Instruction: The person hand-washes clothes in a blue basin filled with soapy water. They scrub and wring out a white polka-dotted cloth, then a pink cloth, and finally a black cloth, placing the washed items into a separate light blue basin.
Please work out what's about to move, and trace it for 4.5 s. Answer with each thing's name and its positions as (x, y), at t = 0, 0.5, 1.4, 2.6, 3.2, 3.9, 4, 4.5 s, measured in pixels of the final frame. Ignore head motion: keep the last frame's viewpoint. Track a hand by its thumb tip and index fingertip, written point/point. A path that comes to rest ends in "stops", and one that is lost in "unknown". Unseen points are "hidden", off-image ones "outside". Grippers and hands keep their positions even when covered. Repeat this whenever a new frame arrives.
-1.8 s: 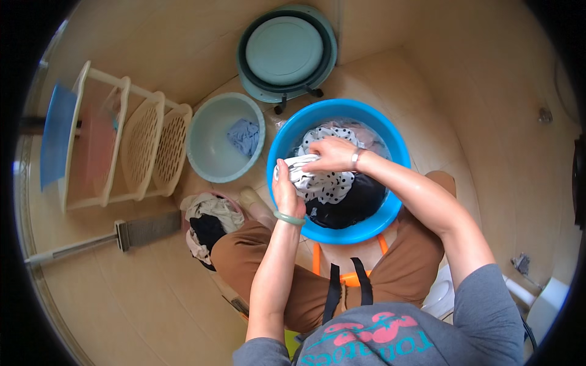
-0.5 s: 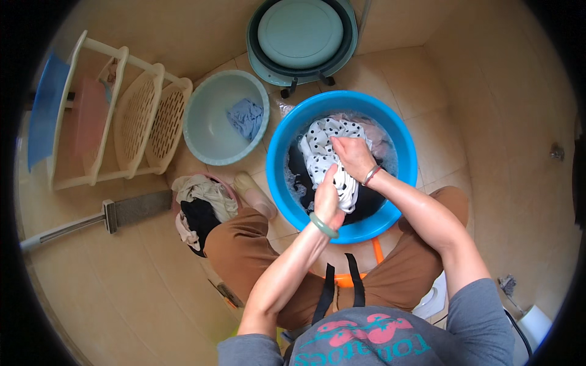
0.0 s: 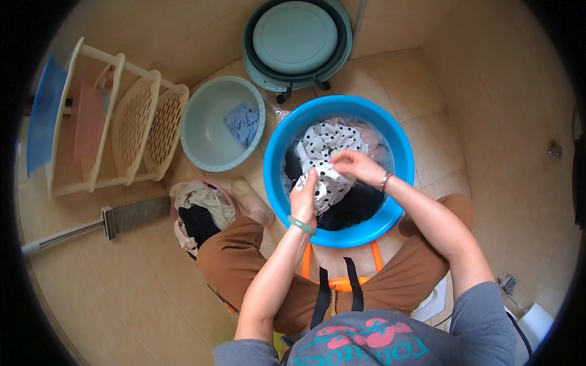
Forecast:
white polka-dotted cloth: (326, 167) (329, 166) (325, 159) (318, 167) (317, 170) stops
left hand: (311, 170)/(318, 169) (308, 174)/(316, 173) (307, 165)/(311, 161) (304, 172)/(306, 149) (301, 158)/(312, 150) (320, 164)/(331, 161) (320, 164)/(330, 160) (279, 150)/(310, 145)
right hand: (334, 166)/(329, 162) (361, 155)/(364, 150) (348, 137)/(351, 132) (336, 184)/(335, 166) (328, 169)/(326, 164) (318, 163)/(326, 164) (317, 165)/(323, 165) (331, 169)/(334, 150)

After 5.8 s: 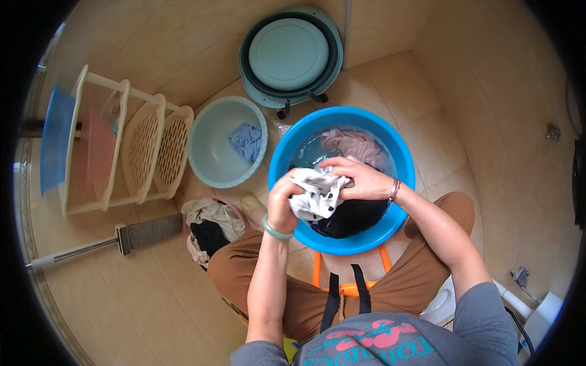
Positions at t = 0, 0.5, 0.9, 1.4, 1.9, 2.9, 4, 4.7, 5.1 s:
white polka-dotted cloth: (317, 193) (330, 182) (328, 179) (328, 178) (323, 180) (323, 176) (326, 189) (327, 187) (330, 181)
left hand: (298, 189)/(310, 174) (304, 161)/(323, 165) (317, 170)/(329, 172) (315, 170)/(322, 173) (316, 171)/(326, 169) (297, 166)/(289, 153) (323, 173)/(332, 172) (313, 170)/(329, 165) (302, 170)/(319, 172)
right hand: (336, 192)/(324, 173) (312, 228)/(310, 216) (319, 189)/(321, 188) (316, 199)/(314, 196) (315, 188)/(318, 186) (346, 172)/(344, 153) (328, 171)/(334, 175) (331, 154)/(328, 150) (312, 211)/(313, 204)

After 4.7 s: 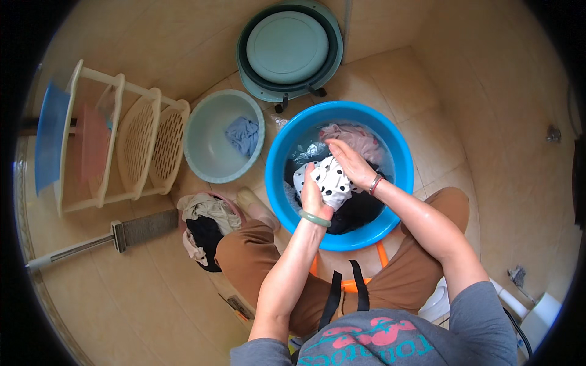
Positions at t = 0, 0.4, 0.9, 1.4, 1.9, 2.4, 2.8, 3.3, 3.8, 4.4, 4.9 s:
white polka-dotted cloth: (326, 182) (329, 177) (316, 186) (328, 182) (327, 176) (326, 175) (320, 177) (323, 175) (325, 174) stops
left hand: (312, 165)/(328, 160) (300, 165)/(317, 167) (307, 165)/(320, 167) (294, 164)/(315, 157) (286, 163)/(306, 154) (284, 162)/(303, 155) (282, 161)/(301, 161) (280, 161)/(301, 162) (276, 161)/(298, 161) (279, 159)/(296, 152) (289, 160)/(293, 154)
right hand: (330, 149)/(327, 145) (311, 207)/(312, 200) (319, 164)/(325, 171) (344, 143)/(336, 164) (357, 136)/(337, 154) (356, 135)/(336, 143) (328, 175)/(325, 163) (338, 161)/(336, 158) (350, 148)/(346, 148) (360, 140)/(352, 139) (362, 137)/(349, 138)

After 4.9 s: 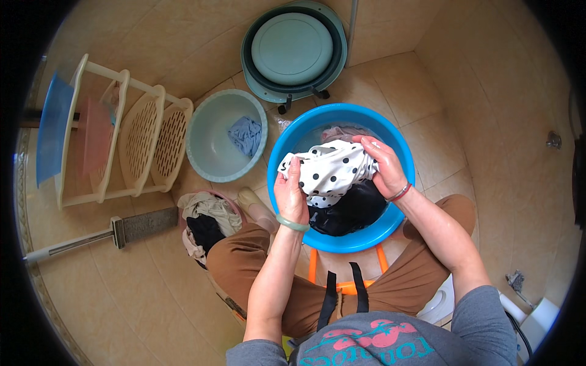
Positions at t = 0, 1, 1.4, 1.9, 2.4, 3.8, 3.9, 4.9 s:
white polka-dotted cloth: (329, 170) (326, 178) (322, 186) (329, 186) (331, 175) stops
left hand: (293, 159)/(297, 153) (281, 155)/(301, 154) (322, 172)/(336, 172) (311, 167)/(323, 166) (291, 171)/(295, 155) (307, 169)/(294, 150) (305, 169)/(295, 151) (330, 185)/(327, 186)
right hand: (366, 139)/(354, 140) (341, 170)/(340, 158) (329, 164)/(334, 169) (336, 150)/(334, 164) (354, 165)/(342, 151) (360, 169)/(345, 145) (360, 168)/(347, 146) (358, 156)/(337, 164)

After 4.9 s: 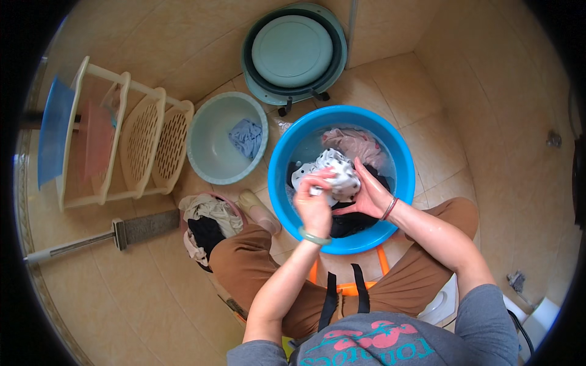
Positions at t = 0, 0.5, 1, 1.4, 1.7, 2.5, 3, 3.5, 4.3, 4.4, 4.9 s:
white polka-dotted cloth: (330, 177) (328, 184) (326, 179) (328, 181) (329, 181) (342, 182) (327, 184) (324, 168) (323, 187) (321, 185) (312, 173)
left hand: (331, 186)/(328, 188) (318, 156)/(344, 159) (325, 177)/(333, 177) (329, 172)/(336, 181) (332, 171)/(340, 181) (308, 169)/(325, 162) (327, 185)/(337, 182) (316, 165)/(306, 162) (308, 154)/(316, 153) (309, 152)/(318, 151) (317, 170)/(322, 165)
right hand: (358, 158)/(337, 166) (325, 230)/(321, 217) (327, 186)/(332, 185) (334, 199)/(337, 194) (341, 198)/(344, 197) (360, 155)/(350, 151) (336, 174)/(340, 178) (336, 152)/(339, 147) (319, 160)/(318, 149) (316, 168)/(315, 158) (307, 173)/(315, 175)

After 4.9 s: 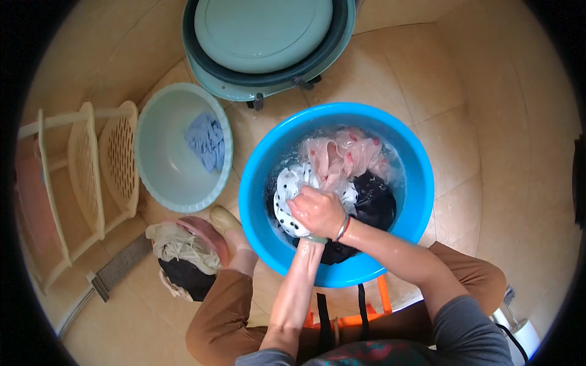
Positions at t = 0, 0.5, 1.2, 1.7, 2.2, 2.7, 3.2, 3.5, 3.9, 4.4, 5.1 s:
white polka-dotted cloth: (300, 197) (308, 202) (305, 199) (310, 194) (308, 204) (304, 203) (326, 216) (322, 236) (323, 248) (314, 254) (313, 242)
left hand: (306, 190)/(312, 180) (302, 179)/(297, 169) (303, 188)/(319, 184) (297, 183)/(301, 174) (306, 175)/(299, 168) (295, 192)/(313, 200) (293, 214)/(321, 199) (323, 240)/(319, 215) (319, 252)/(325, 231) (308, 238)/(335, 229) (322, 237)/(343, 240)
right hand: (293, 203)/(304, 204) (321, 177)/(321, 165) (287, 263)/(289, 258) (328, 165)/(333, 164) (327, 176)/(324, 171) (289, 254)/(296, 248) (367, 191)/(350, 200) (378, 227)/(368, 213) (379, 242)/(370, 241) (333, 292)/(344, 279) (329, 280)/(332, 273)

